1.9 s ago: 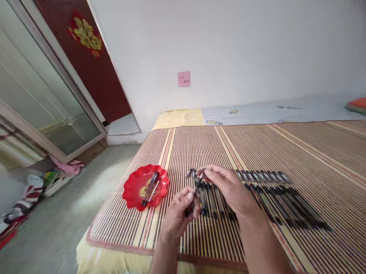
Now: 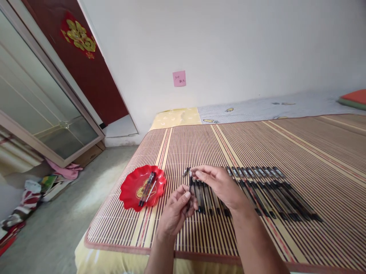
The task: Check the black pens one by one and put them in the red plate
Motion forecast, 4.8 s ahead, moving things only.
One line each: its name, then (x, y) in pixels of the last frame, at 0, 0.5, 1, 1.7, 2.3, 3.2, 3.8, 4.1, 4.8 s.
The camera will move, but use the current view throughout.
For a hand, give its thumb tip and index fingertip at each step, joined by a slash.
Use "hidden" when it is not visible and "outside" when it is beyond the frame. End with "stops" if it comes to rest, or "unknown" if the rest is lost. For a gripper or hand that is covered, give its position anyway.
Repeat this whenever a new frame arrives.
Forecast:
black pen: (190, 190) (183, 183) (182, 176) (187, 177) (196, 181) (198, 182) (139, 184) (144, 185) (143, 188)
clear and black pen cap: (185, 173) (185, 173) (185, 171) (194, 176) (214, 158) (202, 170) (143, 176) (148, 178) (148, 176)
left hand: (191, 192)/(189, 194) (190, 183)/(184, 186) (183, 176)/(182, 175) (202, 181)/(195, 179) (197, 181)/(202, 187) (201, 184)/(195, 186) (138, 186)/(140, 186) (143, 185)/(143, 186) (166, 179)/(166, 178)
right hand: (195, 172)/(190, 171) (201, 167)/(197, 167) (218, 158)/(212, 162) (196, 175)/(194, 172) (214, 156)/(208, 152) (198, 168)/(193, 169) (218, 155)/(214, 156) (213, 157)/(209, 159) (217, 156)/(213, 156)

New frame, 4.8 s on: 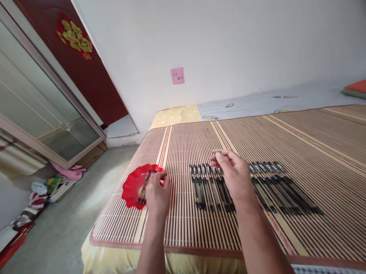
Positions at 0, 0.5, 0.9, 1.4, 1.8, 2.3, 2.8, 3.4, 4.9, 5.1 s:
black pen: (194, 193) (194, 193) (193, 189) (192, 189) (189, 187) (181, 186) (180, 186) (191, 183) stops
pen refill with black tip: hidden hidden hidden hidden hidden hidden hidden (194, 175) (216, 158) (215, 159)
left hand: (166, 177)/(166, 176) (193, 190)/(190, 181) (192, 190)/(192, 181) (191, 191)/(191, 182) (188, 193)/(189, 184) (180, 190)/(177, 189) (178, 189)/(177, 189) (195, 180)/(193, 187) (188, 179)/(193, 189) (189, 179)/(193, 189)
right hand: (216, 152)/(211, 153) (222, 150)/(217, 150) (218, 152)/(214, 154) (211, 162)/(208, 167) (209, 163)/(208, 169) (206, 164)/(207, 171) (205, 165)/(206, 171) (196, 165)/(195, 170) (231, 147)/(227, 147) (232, 147)/(226, 146)

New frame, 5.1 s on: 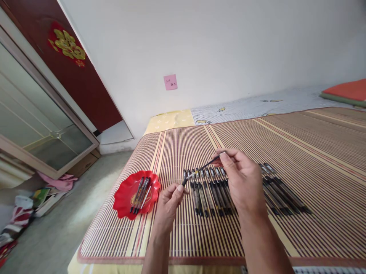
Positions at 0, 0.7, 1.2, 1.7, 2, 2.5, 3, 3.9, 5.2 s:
black pen: (181, 188) (184, 188) (187, 189) (192, 187) (191, 187) (192, 188) (193, 186) (180, 173) (181, 177)
clear and black pen cap: (185, 174) (185, 174) (185, 174) (185, 174) (185, 174) (185, 174) (185, 174) (182, 174) (192, 175)
pen refill with black tip: (206, 164) (192, 177) hidden hidden hidden hidden hidden hidden hidden
left hand: (182, 185)/(187, 195) (186, 185)/(190, 195) (190, 186)/(194, 196) (194, 186)/(197, 196) (192, 186)/(196, 196) (193, 187)/(196, 196) (195, 186)/(196, 193) (182, 173)/(180, 175) (184, 180)/(190, 183)
right hand: (221, 152)/(216, 151) (192, 174)/(185, 173) (191, 175)/(193, 178) (193, 170)/(195, 176) (197, 171)/(192, 172) (195, 172)/(196, 176) (193, 172)/(193, 175) (212, 155)/(208, 161) (193, 174)/(191, 171)

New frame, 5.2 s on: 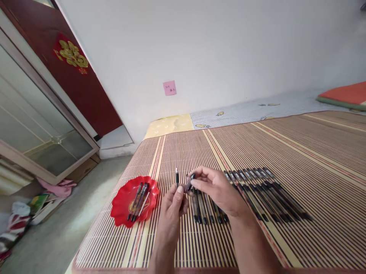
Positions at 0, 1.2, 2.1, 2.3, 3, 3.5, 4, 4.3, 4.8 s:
black pen: (177, 185) (187, 193) (138, 197) (136, 197) (134, 201) stops
black pen: (194, 208) (194, 208) (194, 208) (194, 208) (194, 208) (195, 202) (185, 199) (181, 201) (175, 198)
clear and black pen cap: (189, 182) (192, 179) (141, 188) stops
left hand: (182, 186)/(188, 190) (191, 196)/(185, 197) (140, 197)/(136, 200) (139, 197)/(135, 199) (192, 201)/(188, 197) (190, 203)/(189, 195) (180, 205)/(178, 196) (175, 204)/(175, 202) (181, 197)/(179, 203)
right hand: (190, 181)/(189, 178) (191, 178)/(189, 176) (199, 171)/(197, 171) (199, 171)/(197, 171) (212, 162)/(209, 165) (214, 161)/(211, 165) (215, 161)/(213, 165) (212, 163)/(210, 167) (189, 176)/(189, 178)

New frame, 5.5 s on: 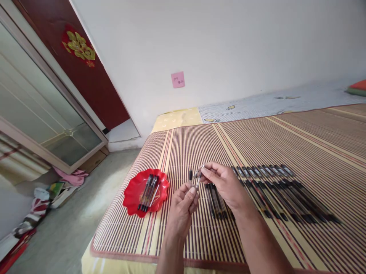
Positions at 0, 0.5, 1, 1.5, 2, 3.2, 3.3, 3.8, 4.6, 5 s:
black pen: (190, 183) (188, 183) (190, 187) (193, 189) (191, 190) (170, 182) (170, 182) (169, 183) (190, 186) (193, 187)
clear and black pen cap: (197, 174) (197, 174) (197, 174) (197, 174) (197, 174) (190, 180) (189, 189) (185, 192) (199, 170) (197, 173)
pen refill with black tip: (198, 180) (199, 179) (211, 175) (216, 166) (216, 167) hidden hidden hidden hidden hidden
left hand: (196, 186)/(195, 190) (196, 187)/(196, 191) (190, 186)/(197, 195) (192, 187)/(197, 196) (192, 189)/(192, 199) (171, 180)/(179, 181) (170, 180)/(179, 181) (171, 180)/(178, 184) (191, 186)/(196, 191) (195, 191)/(200, 192)
right hand: (199, 168)/(199, 172) (202, 166)/(197, 167) (222, 157)/(219, 158) (234, 151)/(231, 153) (233, 153)/(228, 151) (196, 187)/(185, 187) (194, 185)/(185, 187) (187, 194)/(186, 196) (199, 171)/(196, 166) (197, 175)/(192, 169)

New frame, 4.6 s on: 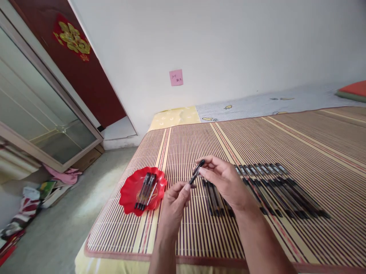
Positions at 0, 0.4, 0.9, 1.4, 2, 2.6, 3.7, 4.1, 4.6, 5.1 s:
black pen: (189, 184) (192, 184) (193, 185) (196, 184) (192, 180) (151, 188) (152, 189) (150, 192) stops
clear and black pen cap: (198, 167) (196, 171) (197, 171) (198, 171) (195, 166) (153, 180) stops
left hand: (190, 184)/(195, 189) (194, 189)/(199, 190) (195, 188)/(199, 189) (201, 187)/(197, 190) (191, 191)/(190, 193) (150, 195)/(149, 198) (150, 195)/(147, 199) (160, 182)/(159, 186) (185, 189)/(184, 195) (206, 203)/(201, 197)
right hand: (198, 169)/(196, 164) (196, 173)/(191, 167) (193, 173)/(190, 170) (193, 175)/(196, 172) (202, 162)/(203, 161) (201, 165)/(201, 166) (208, 161)/(206, 164) (213, 174)/(211, 181) (210, 189)/(217, 198) (212, 194)/(215, 200)

